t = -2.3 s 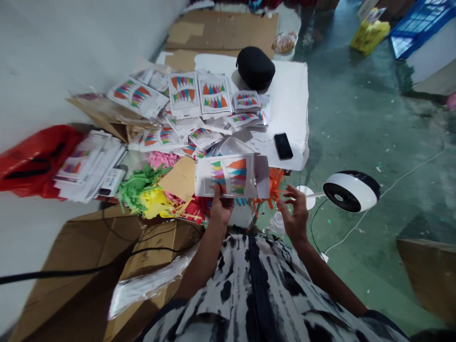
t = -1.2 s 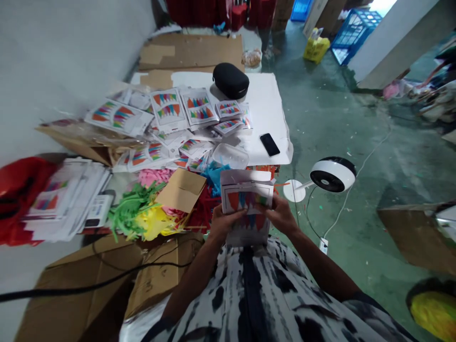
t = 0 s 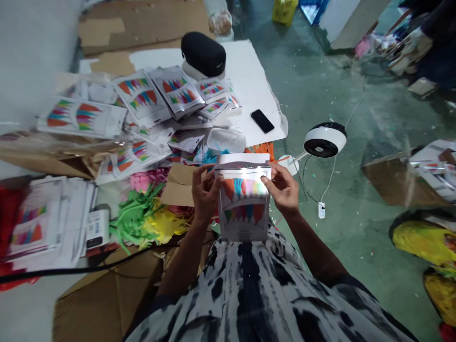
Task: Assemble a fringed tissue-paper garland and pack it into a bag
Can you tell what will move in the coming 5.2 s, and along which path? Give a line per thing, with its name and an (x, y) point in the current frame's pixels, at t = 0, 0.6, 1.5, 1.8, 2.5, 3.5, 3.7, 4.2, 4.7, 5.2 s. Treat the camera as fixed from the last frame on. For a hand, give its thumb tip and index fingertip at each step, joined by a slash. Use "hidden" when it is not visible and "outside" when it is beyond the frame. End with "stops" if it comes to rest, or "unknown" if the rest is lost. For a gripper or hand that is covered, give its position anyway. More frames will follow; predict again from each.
clear garland packet with printed card: (244, 201) (244, 219) (248, 222) (253, 223) (252, 226) (249, 222) (248, 223) (249, 222) (255, 211) (253, 188)
folded brown cardboard sheet: (180, 185) (180, 185) (180, 185) (180, 185) (180, 185) (180, 185) (180, 185) (180, 185) (180, 185) (190, 183)
left hand: (224, 178)/(213, 168) (213, 183)/(216, 186) (221, 183)/(220, 176) (225, 185)/(225, 183) (225, 183)/(219, 192) (251, 194)/(256, 186) (250, 193)/(254, 189) (243, 193)/(245, 188) (249, 176)/(249, 175) (178, 174)/(171, 172)
right hand: (264, 180)/(267, 165) (266, 184)/(267, 184) (268, 181)/(271, 181) (271, 184)/(274, 183) (271, 190)/(269, 187) (263, 195)/(258, 179) (262, 195)/(255, 180) (265, 193)/(261, 179) (256, 181)/(255, 170) (250, 165)/(253, 154)

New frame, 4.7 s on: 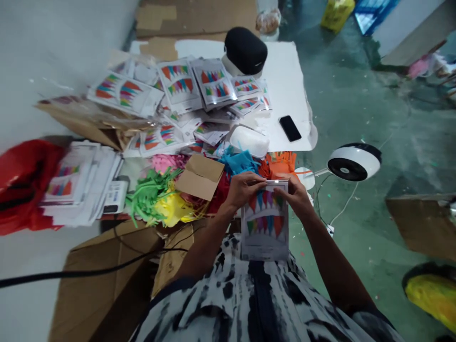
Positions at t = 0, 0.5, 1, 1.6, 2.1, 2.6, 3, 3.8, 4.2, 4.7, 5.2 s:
clear garland packet with printed card: (265, 219) (265, 194) (264, 202) stops
folded brown cardboard sheet: (200, 177) (205, 175) (216, 154) (299, 162) (285, 182) (272, 189) (268, 192) (267, 195) (271, 190) (263, 199) (266, 193)
left hand: (269, 184)/(269, 181) (196, 163)/(190, 160) (202, 151)/(194, 158) (276, 163)/(273, 152) (279, 165)/(278, 167) (276, 168)/(269, 179) (271, 170)/(260, 184) (276, 172)/(260, 190) (279, 177)/(267, 183) (273, 180)/(260, 174) (269, 176)/(263, 180)
right hand: (274, 189)/(275, 177) (268, 171)/(273, 160) (250, 167)/(252, 156) (321, 175)/(322, 173) (302, 180)/(301, 169) (284, 182)/(280, 173) (282, 188)/(276, 183) (279, 188)/(277, 178) (285, 188)/(281, 184) (280, 192)/(280, 192) (280, 193)/(278, 185)

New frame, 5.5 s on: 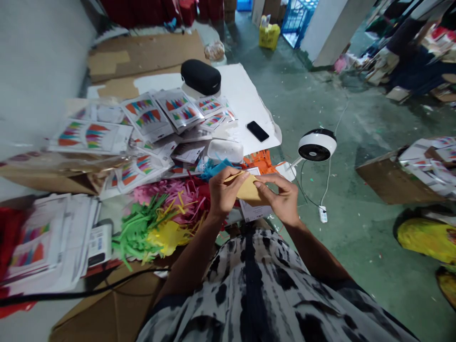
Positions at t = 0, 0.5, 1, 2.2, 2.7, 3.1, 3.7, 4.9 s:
clear garland packet with printed card: (255, 210) (255, 210) (255, 210) (251, 191) (259, 190) (260, 193) (257, 196) (255, 194)
folded brown cardboard sheet: (249, 188) (250, 193) (247, 193) (199, 199) stops
left hand: (246, 173)/(243, 178) (245, 175)/(246, 170) (246, 175)/(247, 168) (247, 182)/(235, 173) (251, 180)/(247, 172) (257, 184)/(257, 179) (258, 184)/(257, 181) (254, 181)/(255, 177)
right hand: (257, 184)/(256, 176) (254, 182)/(254, 179) (259, 183)/(254, 181) (263, 178)/(266, 178) (267, 181)/(270, 178) (272, 178)/(276, 172) (262, 178)/(265, 172) (256, 177)/(255, 177)

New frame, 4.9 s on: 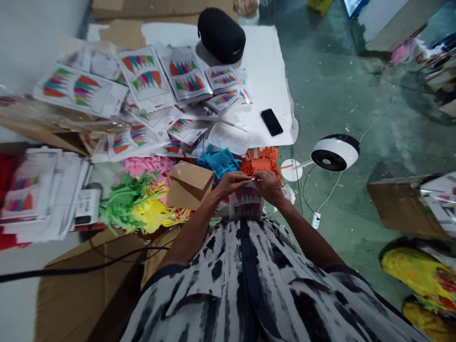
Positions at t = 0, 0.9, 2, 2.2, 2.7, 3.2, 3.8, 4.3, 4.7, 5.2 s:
clear garland packet with printed card: (247, 199) (246, 197) (232, 88) (224, 81) stops
folded brown cardboard sheet: (190, 185) (190, 185) (190, 187) (194, 187) (190, 190) (180, 137) stops
left hand: (250, 183)/(253, 179) (248, 182)/(249, 180) (174, 201)/(179, 200) (181, 200)/(186, 199) (199, 193)/(201, 192) (220, 195)/(224, 193) (254, 174)/(257, 174) (248, 165)/(249, 164) (250, 164)/(250, 165) (255, 166)/(256, 166)
right hand: (254, 179)/(252, 178) (256, 183)/(252, 180) (235, 97)/(236, 104) (218, 117)/(223, 124) (204, 181)/(199, 174) (206, 154)/(202, 145) (261, 165)/(261, 159) (265, 160)/(267, 163) (269, 158)/(268, 161) (272, 159)/(270, 163)

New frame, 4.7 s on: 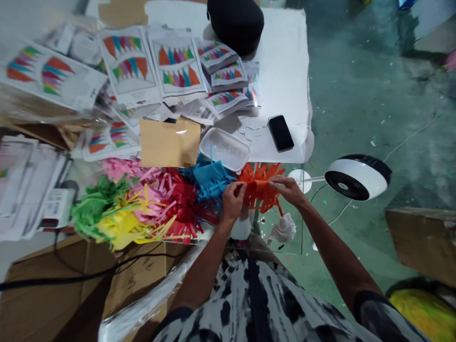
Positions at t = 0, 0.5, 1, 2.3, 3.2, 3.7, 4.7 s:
orange fringed tissue-paper sheet: (261, 191) (266, 193) (308, 168) (269, 237) (241, 216) (242, 216) (246, 217)
left hand: (245, 185)/(246, 186) (252, 187)/(252, 187) (253, 181)/(250, 183) (271, 243)/(268, 235) (233, 215)/(232, 205) (252, 242)/(256, 228) (245, 243)/(251, 239)
right hand: (269, 183)/(268, 185) (273, 186)/(270, 188) (350, 166)/(343, 171) (281, 240)/(273, 229) (250, 227)/(248, 214) (255, 231)/(249, 224) (294, 222)/(293, 212)

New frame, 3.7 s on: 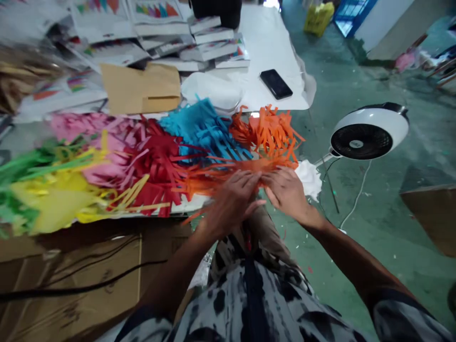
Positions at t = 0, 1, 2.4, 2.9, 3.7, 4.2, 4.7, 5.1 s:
orange fringed tissue-paper sheet: (242, 173) (249, 181) (243, 181) (245, 185) (247, 182) (252, 181) (252, 187) (253, 187)
left hand: (262, 199)/(264, 174) (252, 202)/(260, 197) (243, 196)/(244, 195) (241, 201)/(241, 202) (235, 179)/(229, 181) (258, 201)/(262, 192) (253, 207)/(260, 202) (252, 210)/(262, 201)
right hand: (263, 187)/(254, 180) (313, 168)/(309, 160) (261, 195)/(259, 176) (279, 194)/(272, 196) (264, 175)/(270, 178) (279, 180)/(277, 175) (292, 184)/(285, 182) (333, 175)/(323, 163)

